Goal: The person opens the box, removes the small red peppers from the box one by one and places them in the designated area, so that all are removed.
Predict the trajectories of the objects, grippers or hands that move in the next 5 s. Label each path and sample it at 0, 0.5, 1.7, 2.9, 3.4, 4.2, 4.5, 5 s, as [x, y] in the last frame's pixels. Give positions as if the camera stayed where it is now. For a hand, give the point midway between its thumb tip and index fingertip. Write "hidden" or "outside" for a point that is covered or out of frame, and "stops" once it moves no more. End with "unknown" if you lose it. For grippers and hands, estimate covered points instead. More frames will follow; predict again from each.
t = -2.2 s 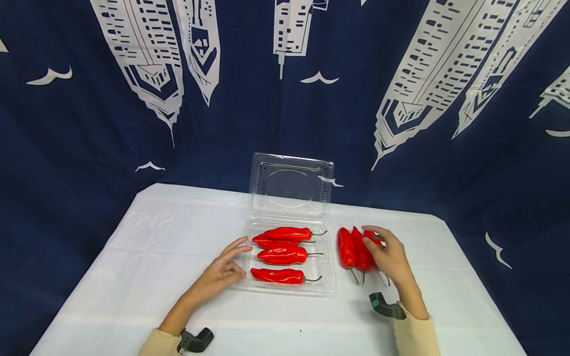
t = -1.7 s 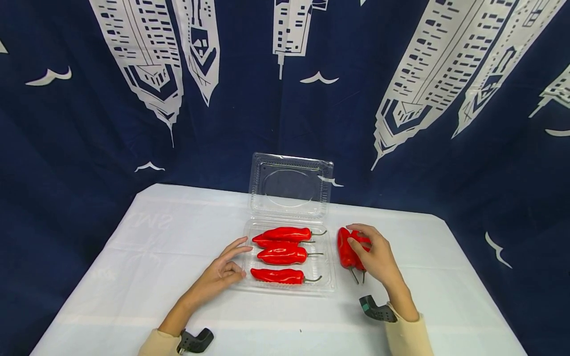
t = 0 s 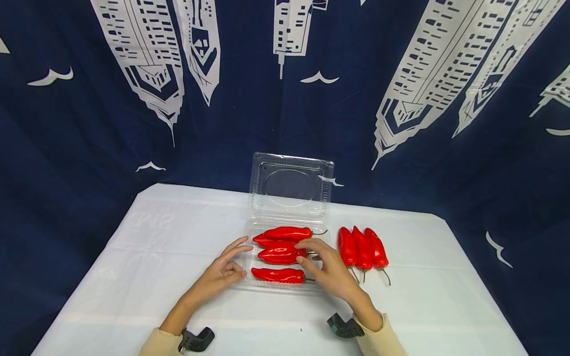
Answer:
small red pepper: [281, 276] [281, 276] [280, 275] [282, 274] [283, 273] [285, 269] [286, 265] [292, 259]
right hand: [302, 255] [292, 263] [285, 271] [285, 272] [285, 271] [285, 272] [287, 268] [293, 260]

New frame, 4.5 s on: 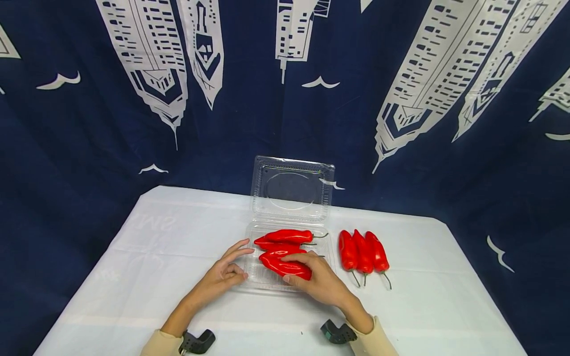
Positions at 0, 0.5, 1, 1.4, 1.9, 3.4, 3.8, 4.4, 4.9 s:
small red pepper: [287, 267] [293, 261] [302, 255] [309, 253] [320, 245] [373, 235] [380, 234] [393, 234] [402, 233]
right hand: [288, 270] [294, 263] [302, 256] [307, 252] [319, 245] [375, 233] [383, 232] [395, 231] [402, 230]

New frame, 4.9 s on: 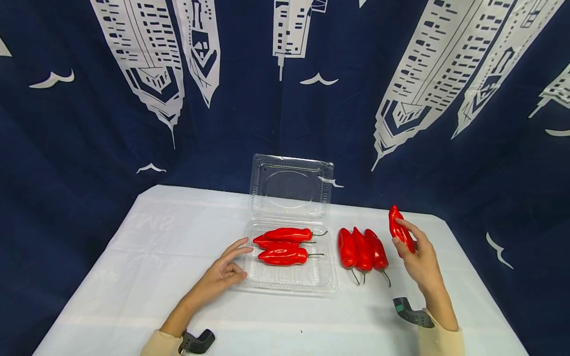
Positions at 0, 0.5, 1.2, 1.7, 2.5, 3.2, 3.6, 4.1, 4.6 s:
small red pepper: [401, 231] [404, 236] [395, 246] [395, 251] [390, 250] stops
right hand: [402, 228] [405, 234] [398, 243] [398, 246] [397, 247] [398, 247] [400, 246] [398, 241] [391, 238]

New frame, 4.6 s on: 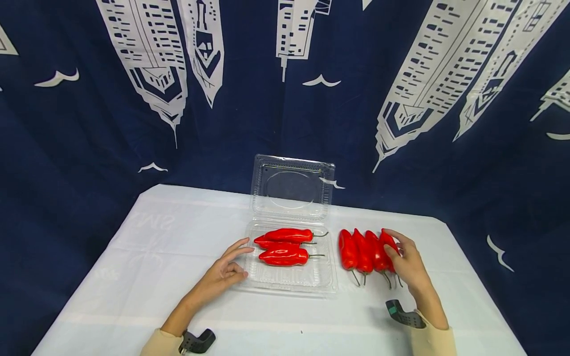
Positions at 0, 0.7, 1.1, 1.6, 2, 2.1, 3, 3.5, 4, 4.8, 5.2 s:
small red pepper: [286, 257] [286, 257] [286, 257] [286, 257] [286, 257] [286, 257] [285, 257] [284, 257] [285, 265] [282, 274] [281, 274]
right hand: [392, 240] [373, 237] [353, 239] [336, 245] [319, 250] [315, 252] [294, 258] [293, 259] [293, 263] [293, 276] [291, 278]

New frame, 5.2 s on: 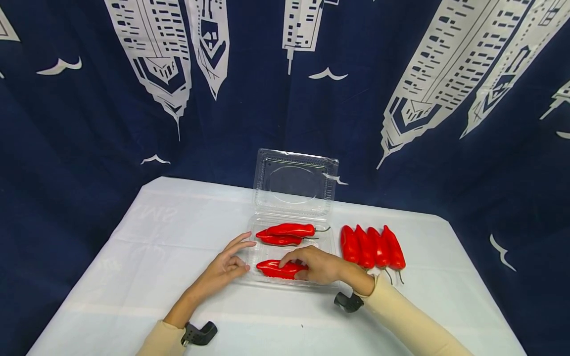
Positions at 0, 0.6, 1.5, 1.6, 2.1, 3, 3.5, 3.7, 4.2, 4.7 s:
small red pepper: [283, 269] [284, 269] [301, 247] [303, 245] [318, 242] [348, 256] [357, 270] [357, 277] [358, 286] [352, 298]
right hand: [293, 273] [291, 272] [307, 250] [310, 249] [322, 246] [351, 255] [358, 268] [357, 272] [357, 279] [351, 294]

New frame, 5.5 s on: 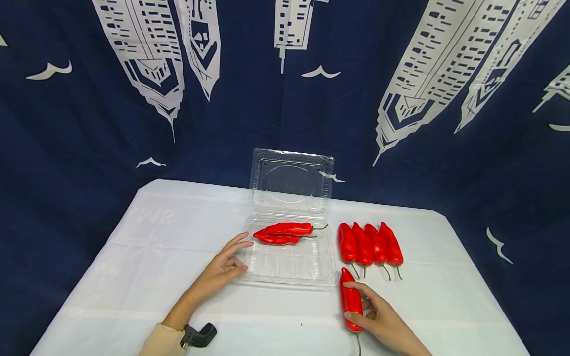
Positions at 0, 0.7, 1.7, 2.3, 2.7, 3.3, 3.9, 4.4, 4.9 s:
right hand: [350, 300] [355, 298] [360, 293] [363, 284] [359, 276] [350, 268] [342, 263] [333, 253] [326, 245]

